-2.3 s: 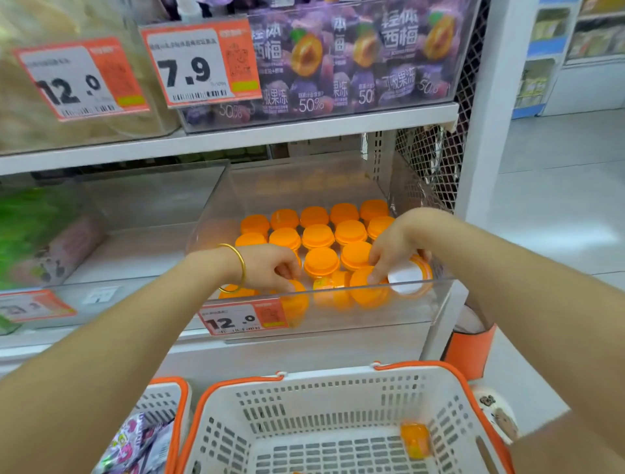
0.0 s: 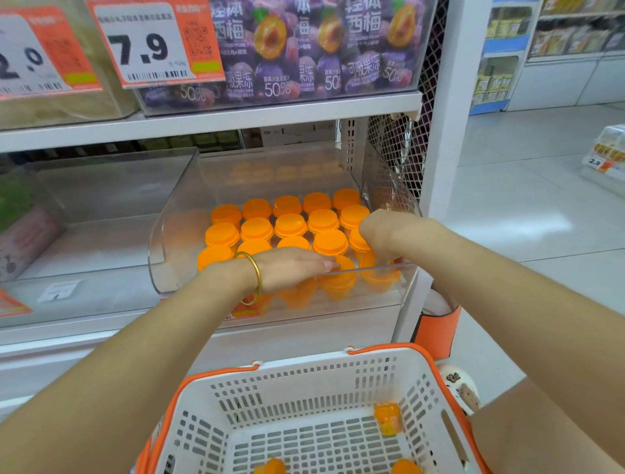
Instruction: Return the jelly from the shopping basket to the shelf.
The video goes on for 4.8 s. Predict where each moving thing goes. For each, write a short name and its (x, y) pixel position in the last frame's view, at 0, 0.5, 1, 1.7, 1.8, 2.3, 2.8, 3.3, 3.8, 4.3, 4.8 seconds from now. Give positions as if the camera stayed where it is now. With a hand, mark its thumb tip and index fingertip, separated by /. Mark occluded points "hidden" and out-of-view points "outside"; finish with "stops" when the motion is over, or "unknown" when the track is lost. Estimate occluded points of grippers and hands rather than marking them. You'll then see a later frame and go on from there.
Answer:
orange jelly cup: hidden outside (403, 469) (387, 464) (378, 453) (319, 422) (320, 434) (295, 435) (284, 441) (286, 437) (210, 279)
orange jelly cup: hidden outside hidden hidden hidden outside outside outside outside outside (160, 331)
orange jelly cup: hidden outside outside outside outside outside outside outside outside outside (277, 365)
orange jelly cup: hidden hidden hidden hidden hidden outside outside outside outside (382, 473) (365, 411)
left hand: (333, 271)/(331, 264) (320, 386)/(333, 351) outside/(316, 462) outside/(312, 466) outside/(315, 458) (317, 432)/(319, 431) (312, 439)/(321, 426) (302, 438)/(295, 432) (289, 447)/(285, 446) (293, 441)/(287, 440) (236, 285)/(243, 268)

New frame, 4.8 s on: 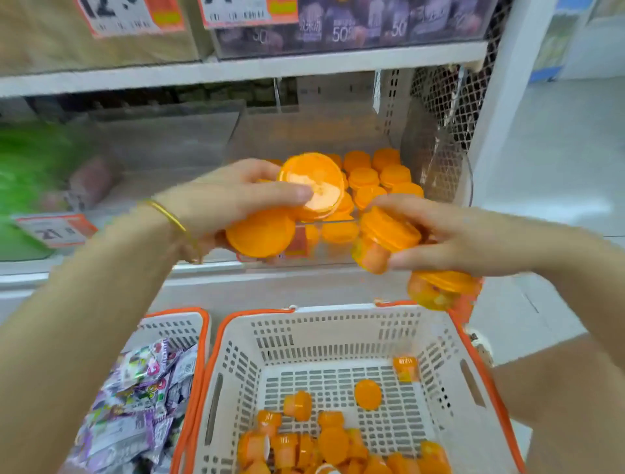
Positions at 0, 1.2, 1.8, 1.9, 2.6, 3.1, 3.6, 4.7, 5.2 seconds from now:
orange jelly cup: (311, 185) (302, 145) (302, 146) (301, 145) (299, 139) (298, 144) (296, 137) stops
orange jelly cup: (260, 232) (278, 156) (276, 155) (274, 156) hidden hidden (280, 139) hidden hidden
orange jelly cup: (384, 237) (323, 134) stops
orange jelly cup: (441, 287) (350, 159) (352, 158) (352, 162) (365, 142) (358, 140) (356, 133) stops
orange jelly cup: hidden hidden hidden hidden hidden hidden (313, 336) hidden (309, 405)
left hand: (318, 201)/(313, 196) (290, 140)/(276, 141) (271, 135)/(269, 130) (269, 133)/(268, 125) (306, 142)/(296, 124) (299, 145)/(293, 125) (348, 223)/(358, 206) (299, 413)/(314, 384) (304, 410)/(310, 375)
right hand: (377, 258)/(355, 201) (318, 156)/(328, 126) (326, 140)/(339, 117) (328, 143)/(340, 121) (368, 116)/(371, 130) (364, 132)/(372, 127) (398, 223)/(384, 210) (379, 413)/(358, 365) (371, 418)/(359, 386)

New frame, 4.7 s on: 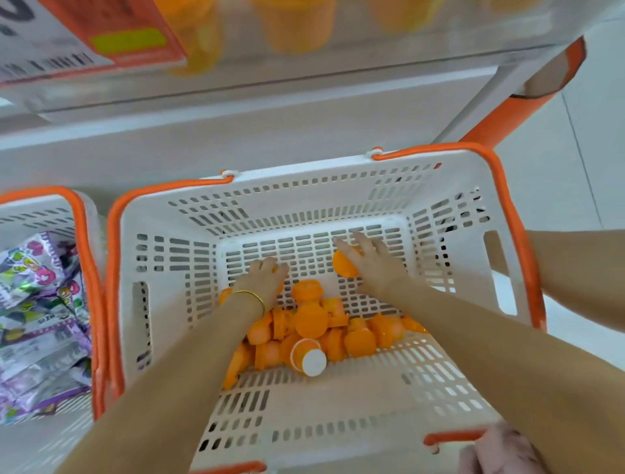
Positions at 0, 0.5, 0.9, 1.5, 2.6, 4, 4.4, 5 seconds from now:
orange jelly cup: hidden (280, 280) (307, 295) (296, 276) hidden hidden hidden hidden
orange jelly cup: (346, 262) (348, 276) (350, 276) (338, 267) hidden hidden hidden hidden
left hand: (268, 294)/(284, 260) (274, 291)/(278, 252) (297, 292)/(323, 273) (280, 284)/(298, 247) unknown
right hand: (361, 284)/(338, 236) (352, 290)/(338, 259) (352, 285)/(344, 250) (336, 282)/(331, 245) unknown

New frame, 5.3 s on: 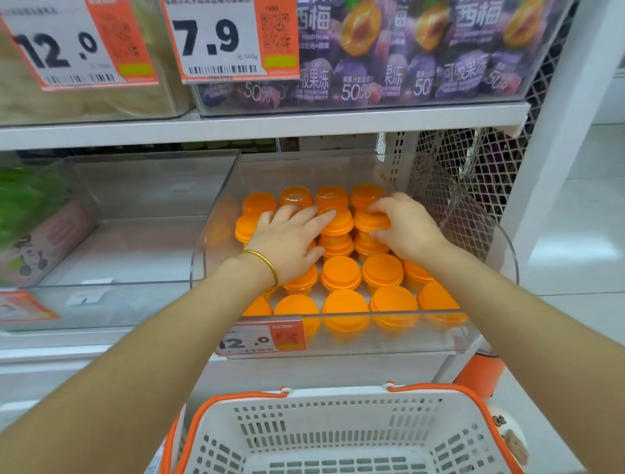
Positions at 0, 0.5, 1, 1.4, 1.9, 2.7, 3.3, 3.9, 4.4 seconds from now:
orange jelly cup: hidden outside outside outside outside outside outside outside (356, 361)
orange jelly cup: hidden outside outside outside outside outside outside outside (466, 376)
left hand: (324, 243)/(335, 201) (328, 437)/(342, 407) outside outside outside outside outside outside (397, 402)/(375, 315)
right hand: (376, 230)/(370, 203) (377, 419)/(356, 407) outside outside outside outside outside outside (461, 365)/(448, 319)

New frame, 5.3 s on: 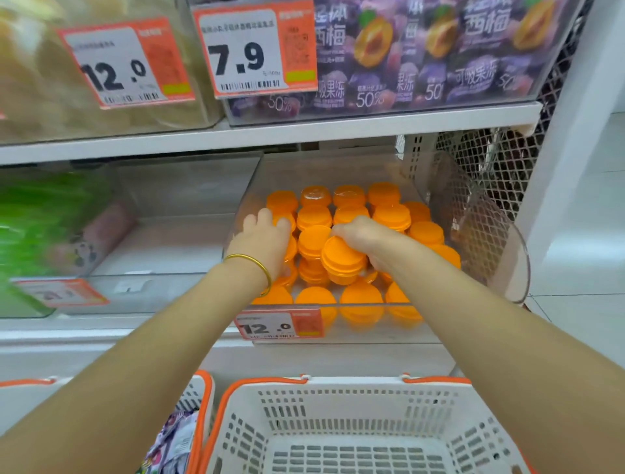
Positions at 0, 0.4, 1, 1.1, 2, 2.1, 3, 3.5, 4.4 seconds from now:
orange jelly cup: (314, 242) (320, 243) hidden hidden hidden (331, 274) hidden hidden hidden
orange jelly cup: (344, 258) (386, 240) (427, 178) (420, 180) (418, 191) stops
orange jelly cup: (287, 249) (281, 247) (271, 245) stops
left hand: (289, 267)/(279, 225) (339, 254)/(333, 202) (367, 228)/(364, 191) (359, 237)/(356, 203) (362, 229)/(353, 197) (377, 319)/(378, 284) outside outside outside/(339, 463)
right hand: (328, 229)/(339, 230) (379, 203)/(373, 227) (414, 204)/(436, 175) (420, 201)/(425, 179) (447, 262)/(439, 232) (425, 396)/(414, 372) outside outside outside

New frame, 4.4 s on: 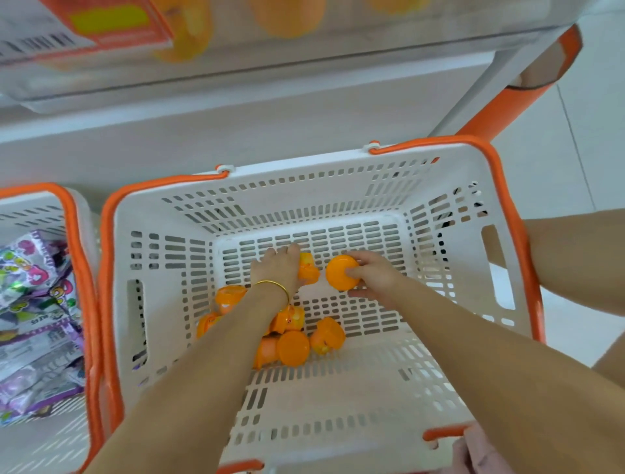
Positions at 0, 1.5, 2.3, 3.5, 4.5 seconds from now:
orange jelly cup: (342, 273) outside hidden hidden hidden
orange jelly cup: (289, 319) hidden hidden hidden (248, 322)
right hand: (345, 270)/(345, 253) outside outside unknown

